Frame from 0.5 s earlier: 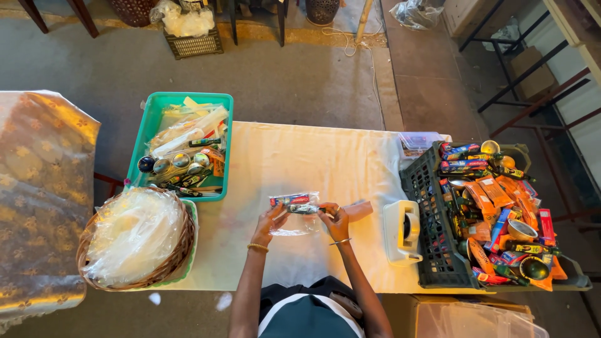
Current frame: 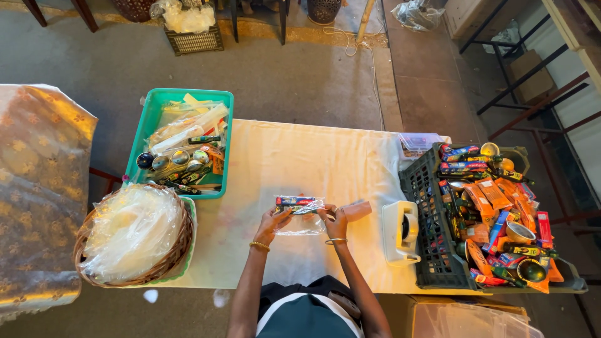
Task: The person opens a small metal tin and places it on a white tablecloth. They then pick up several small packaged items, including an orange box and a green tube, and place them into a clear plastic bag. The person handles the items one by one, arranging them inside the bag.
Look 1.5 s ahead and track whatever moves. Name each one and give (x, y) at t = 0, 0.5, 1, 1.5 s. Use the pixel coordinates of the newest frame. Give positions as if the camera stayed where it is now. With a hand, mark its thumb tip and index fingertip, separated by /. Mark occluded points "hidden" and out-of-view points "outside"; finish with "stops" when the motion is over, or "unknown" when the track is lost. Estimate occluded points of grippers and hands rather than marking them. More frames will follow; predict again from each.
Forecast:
green tube: (302, 208) (284, 204) (282, 205) (287, 208)
red and blue box: (295, 200) (282, 196) (281, 197) (285, 200)
right hand: (318, 212)/(323, 207) (320, 211)/(322, 203) (316, 221)/(319, 218) (336, 204)/(339, 200)

